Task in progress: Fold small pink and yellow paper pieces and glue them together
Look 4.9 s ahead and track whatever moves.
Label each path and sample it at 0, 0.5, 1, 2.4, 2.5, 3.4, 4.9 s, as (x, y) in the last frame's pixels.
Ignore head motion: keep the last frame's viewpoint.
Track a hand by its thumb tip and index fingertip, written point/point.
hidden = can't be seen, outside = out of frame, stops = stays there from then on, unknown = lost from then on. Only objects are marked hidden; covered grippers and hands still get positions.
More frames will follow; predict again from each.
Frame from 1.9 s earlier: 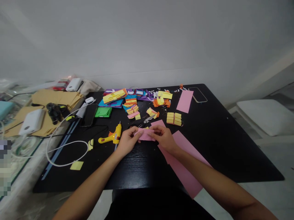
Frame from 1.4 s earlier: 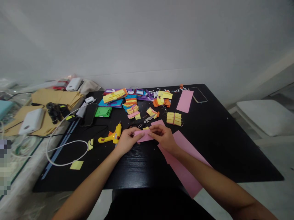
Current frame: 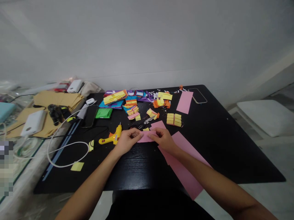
small folded pink paper piece: (146, 137) (145, 133) stops
left hand: (144, 134)/(142, 137) (141, 131)/(139, 134) (139, 129)/(135, 133) (144, 135)/(143, 126) (143, 135)/(143, 126) (147, 138)/(143, 135) (143, 136)/(146, 135)
right hand: (147, 136)/(148, 137) (149, 130)/(150, 131) (150, 129)/(153, 133) (149, 135)/(149, 128) (149, 136)/(149, 128) (149, 135)/(148, 128) (147, 134)/(148, 134)

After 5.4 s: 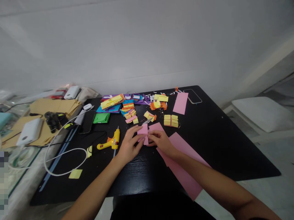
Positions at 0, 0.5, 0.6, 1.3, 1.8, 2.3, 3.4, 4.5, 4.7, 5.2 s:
left hand: (143, 139)/(146, 136) (142, 137)/(142, 138) (142, 137)/(141, 139) (144, 139)/(145, 137) (143, 137)/(143, 136) (142, 140)/(148, 135) (147, 137)/(145, 136) (146, 136)/(144, 138) stops

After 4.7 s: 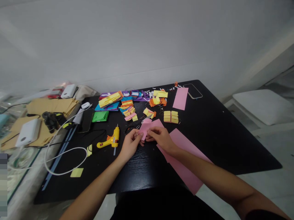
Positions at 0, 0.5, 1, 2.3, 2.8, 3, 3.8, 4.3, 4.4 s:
small folded pink paper piece: (145, 130) (145, 130) (144, 131) (145, 135) (144, 136) stops
left hand: (145, 133)/(144, 136) (144, 134)/(143, 136) (145, 134)/(143, 137) (140, 133)/(141, 130) (142, 134)/(142, 134) stops

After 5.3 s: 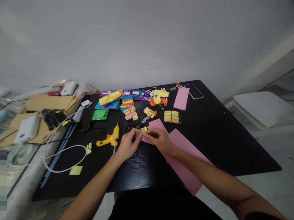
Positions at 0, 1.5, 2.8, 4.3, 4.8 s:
left hand: (142, 135)/(142, 136) (144, 134)/(145, 132) (146, 141)/(148, 130) (142, 135)/(144, 133) (141, 134)/(142, 132)
right hand: (144, 135)/(144, 136) (146, 132)/(149, 126) (151, 137)/(147, 130) (144, 136)/(146, 130) (144, 137)/(145, 130)

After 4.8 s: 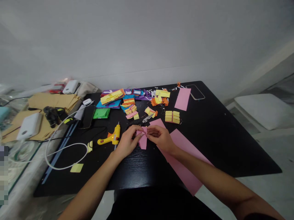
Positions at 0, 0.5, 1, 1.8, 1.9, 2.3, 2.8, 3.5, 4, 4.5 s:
small folded pink paper piece: (143, 138) (143, 139) (143, 139) (142, 140) (142, 140) (143, 138) (144, 140) (142, 136) (143, 134) (145, 132)
left hand: (142, 134)/(143, 131) (144, 135)/(145, 134) (143, 136)/(144, 137) (144, 135)/(145, 134) (144, 136)/(144, 132) (138, 133)/(141, 131) (140, 135)/(143, 130) (143, 137)/(145, 135) (144, 136)/(147, 134) (144, 137)/(148, 135)
right hand: (145, 136)/(146, 129) (145, 136)/(145, 130) (145, 136)/(144, 131) (145, 136)/(143, 133) (146, 135)/(144, 131) (147, 135)/(147, 129) (146, 135)/(145, 129) (146, 132)/(147, 132) (147, 131)/(147, 131) (148, 130)/(147, 130)

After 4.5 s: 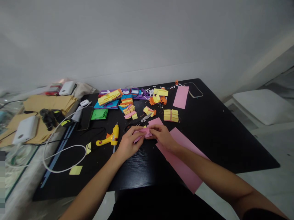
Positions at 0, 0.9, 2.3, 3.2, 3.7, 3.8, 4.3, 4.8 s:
left hand: (143, 137)/(147, 135) (141, 132)/(137, 125) (145, 131)/(139, 131) stops
right hand: (146, 130)/(146, 130) (145, 131)/(150, 131) (146, 131)/(151, 132) (145, 132)/(152, 133) (145, 131)/(151, 132) (145, 131)/(151, 132) (146, 133)/(150, 131) (145, 131)/(146, 130)

